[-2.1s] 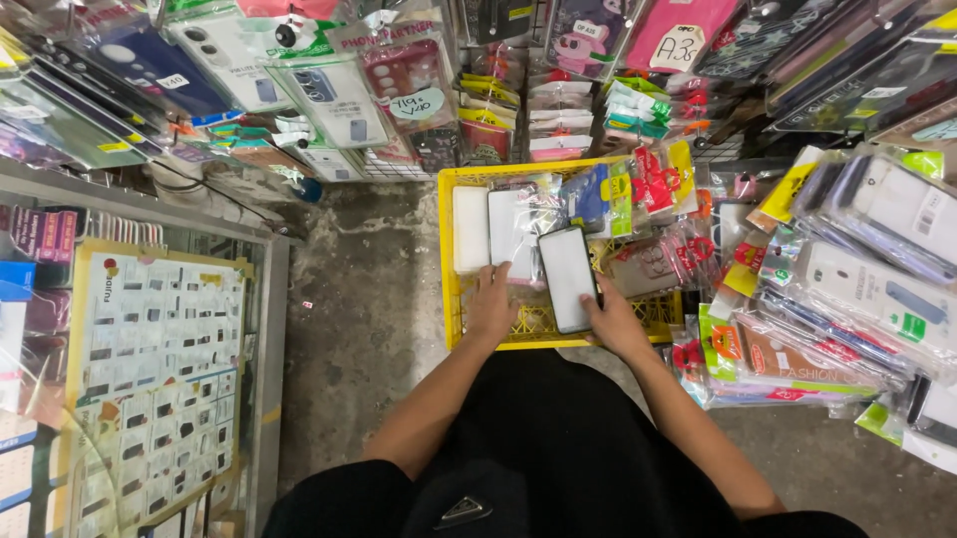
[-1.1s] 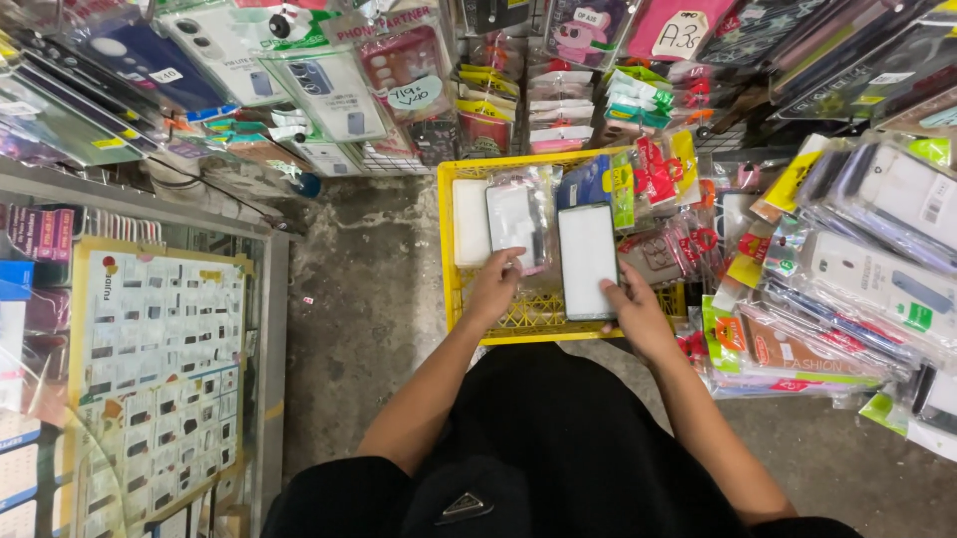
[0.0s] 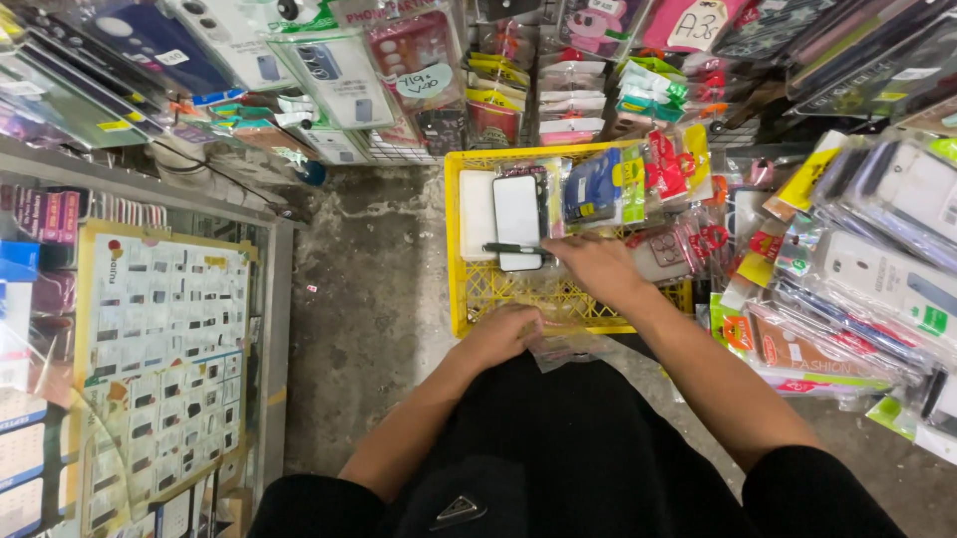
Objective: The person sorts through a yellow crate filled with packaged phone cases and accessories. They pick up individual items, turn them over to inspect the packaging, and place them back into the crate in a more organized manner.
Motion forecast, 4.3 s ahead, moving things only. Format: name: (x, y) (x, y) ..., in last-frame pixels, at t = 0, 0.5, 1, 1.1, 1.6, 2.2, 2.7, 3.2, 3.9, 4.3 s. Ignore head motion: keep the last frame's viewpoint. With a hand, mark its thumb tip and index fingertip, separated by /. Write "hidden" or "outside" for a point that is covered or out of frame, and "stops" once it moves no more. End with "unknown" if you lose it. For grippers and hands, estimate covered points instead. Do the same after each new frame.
green phone case with white insert: (526, 248) (528, 257) (555, 254) (578, 249) (668, 233) (614, 281) (613, 266) (606, 277) (615, 259) (610, 257)
clear plastic sleeve with pink strip: (559, 344) (548, 353) (533, 236) (516, 202) (527, 152) (526, 118) (503, 113) (540, 110) (591, 105) (599, 100)
left hand: (539, 337)/(536, 329) (526, 352)/(525, 347) (511, 273)/(483, 240) (501, 245)/(479, 218) (564, 242)/(493, 141) (555, 212)/(506, 140) (554, 204)/(503, 144) (563, 208)/(525, 140) (577, 246)/(527, 172) (566, 241)/(565, 203)
right hand: (566, 258)/(545, 240) (572, 264)/(546, 246) (581, 263)/(564, 236) (588, 260)/(584, 234) (681, 268)/(683, 245) (654, 301)/(645, 274) (641, 295)/(642, 264) (632, 299)/(630, 267) (636, 292)/(658, 246) (632, 291)/(654, 245)

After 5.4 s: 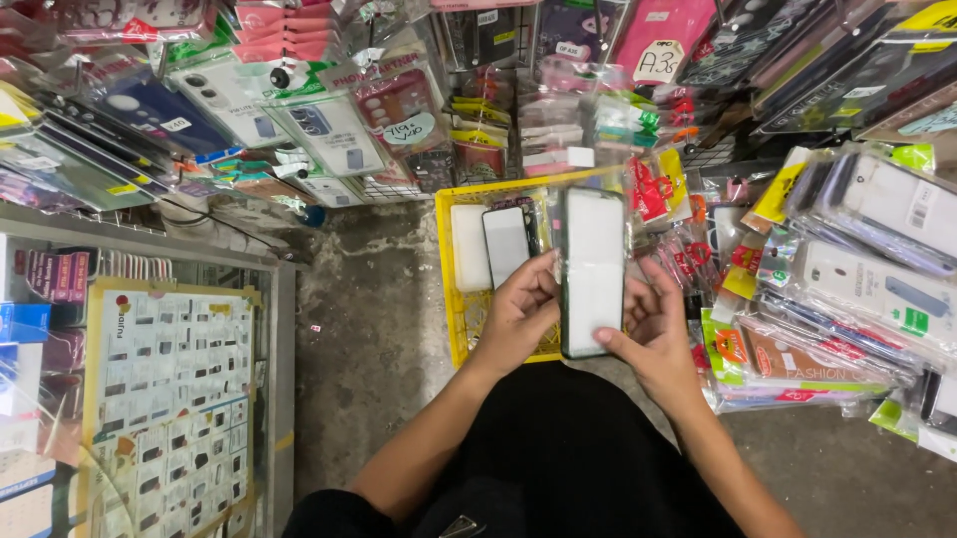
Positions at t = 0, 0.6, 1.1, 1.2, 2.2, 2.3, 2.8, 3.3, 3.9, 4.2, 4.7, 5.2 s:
green phone case with white insert: (592, 272) (601, 231) (593, 238) (584, 240) (570, 242) (569, 241) (578, 240) (565, 247) (563, 283) (567, 282) (562, 258) (641, 287)
clear plastic sleeve with pink strip: (589, 232) (601, 228) (593, 233) (583, 234) (568, 231) (568, 230) (576, 228) (564, 235) (563, 271) (567, 270) (562, 249) (648, 285)
left hand: (564, 302)/(560, 255) (570, 330)/(574, 283) (554, 328)/(553, 286) (557, 311)/(546, 261) (568, 326)/(555, 300) (563, 321)/(553, 305) (541, 305)/(526, 308) (584, 309)/(517, 246) (577, 309)/(532, 264) (561, 333)/(562, 311) (578, 316)/(568, 301) (624, 320)/(620, 291)
right hand: (598, 340)/(637, 264) (599, 313)/(646, 245) (601, 316)/(633, 259) (598, 327)/(628, 266) (599, 322)/(599, 305) (597, 320)/(596, 305) (610, 303)/(612, 296) (600, 312)/(627, 274) (588, 320)/(593, 325) (602, 311)/(600, 321) (656, 288)/(653, 262) (673, 296)/(684, 245)

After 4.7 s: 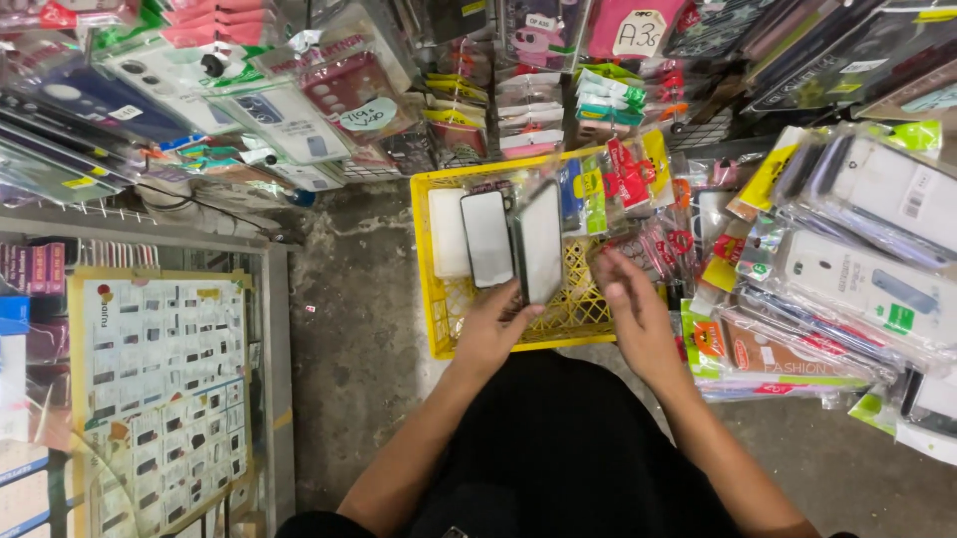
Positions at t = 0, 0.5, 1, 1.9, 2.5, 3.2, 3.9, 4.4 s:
green phone case with white insert: (537, 244) (620, 271) (625, 258) stops
clear plastic sleeve with pink strip: (537, 235) (628, 269) (633, 256) stops
dark-edged phone case with white insert: (486, 238) (486, 238) (486, 238) (478, 244) (477, 232) (549, 248) (545, 269) (600, 270)
clear plastic sleeve with pink strip: hidden hidden hidden hidden hidden (486, 217) (486, 217) (503, 239)
left hand: (540, 310)/(530, 294) (595, 308)/(592, 279) (610, 306)/(605, 269) (455, 263)/(443, 257) (445, 266)/(447, 258) (517, 288)/(504, 262) (509, 234)/(517, 227) (513, 307)/(473, 277)
right hand: (617, 281)/(618, 253) (634, 290)/(646, 236) (615, 313)/(623, 271) (496, 265)/(503, 240) (506, 261)/(518, 249) (575, 285)/(576, 261) (565, 306)/(560, 280) (613, 298)/(615, 283)

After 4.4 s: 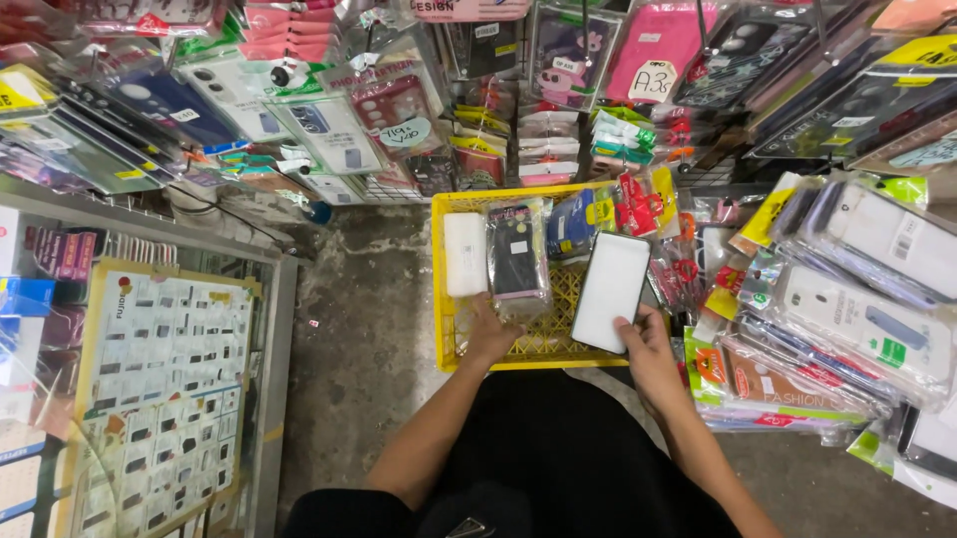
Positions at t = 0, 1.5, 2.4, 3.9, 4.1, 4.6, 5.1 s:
dark-edged phone case with white insert: (610, 293) (563, 333) (557, 323) (548, 311) (550, 310) (549, 310) (549, 301)
clear plastic sleeve with pink strip: (517, 257) (517, 227) (496, 229) (508, 206) (513, 201) (514, 202) (498, 179)
left hand: (522, 324)/(485, 292) (517, 281)/(516, 272) (515, 303)/(518, 248) (509, 277)/(506, 275) (517, 282)/(518, 278) (513, 273)/(509, 268) (503, 267)/(479, 236)
right hand: (621, 320)/(624, 306) (595, 344)/(586, 327) (582, 337)/(571, 325) (573, 327)/(574, 295) (574, 325)/(577, 296) stops

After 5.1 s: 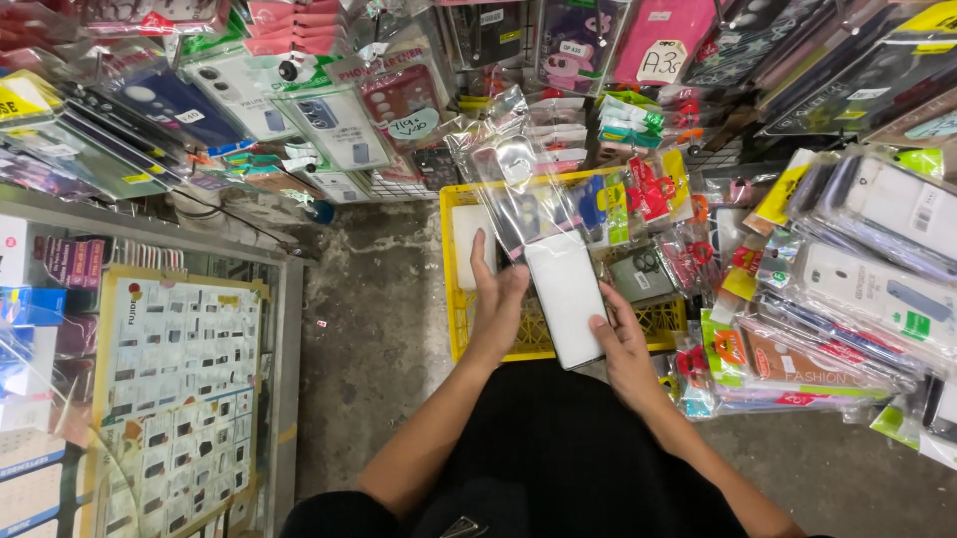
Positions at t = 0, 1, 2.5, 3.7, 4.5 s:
dark-edged phone case with white insert: (568, 297) (564, 246) (557, 262) (576, 254) (589, 269)
clear plastic sleeve with pink strip: (513, 176) (558, 241) (553, 253) (575, 247) (589, 258)
left hand: (521, 265)/(494, 235) (540, 280)/(572, 281) (546, 301)/(533, 311) (557, 310)/(540, 318) (565, 308)/(574, 303)
right hand: (594, 317)/(596, 285) (579, 317)/(601, 274) (599, 294)/(593, 300) (575, 304)/(614, 261) (624, 302)/(616, 284)

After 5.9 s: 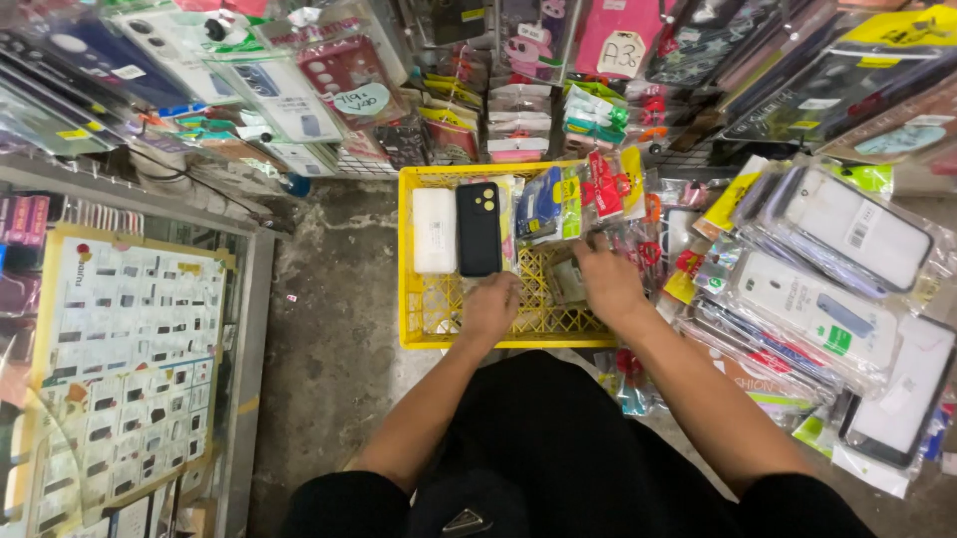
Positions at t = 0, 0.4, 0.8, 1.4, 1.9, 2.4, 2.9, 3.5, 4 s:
black phone case: (478, 229) (478, 229) (472, 228) (518, 254) (532, 269) (503, 276) (494, 266) (481, 252) (487, 250)
white foam insert: (434, 230) (434, 230) (434, 230) (434, 230) (434, 230) (429, 222) (423, 224) (460, 237) (476, 250)
left hand: (521, 295)/(517, 286) (479, 288)/(479, 271) (474, 286)/(481, 272) (464, 298)/(454, 255) (484, 297)/(496, 253) (424, 267)/(430, 245) (413, 255)/(419, 236) (452, 301)/(460, 271) (455, 270)/(436, 225)
right hand: (598, 276)/(583, 250) (573, 280)/(583, 233) (494, 287)/(512, 268) (512, 276)/(519, 259) (524, 292)/(532, 279) (498, 297)/(505, 279) (491, 283)/(493, 267) (491, 251)/(477, 235) (479, 273)/(494, 244)

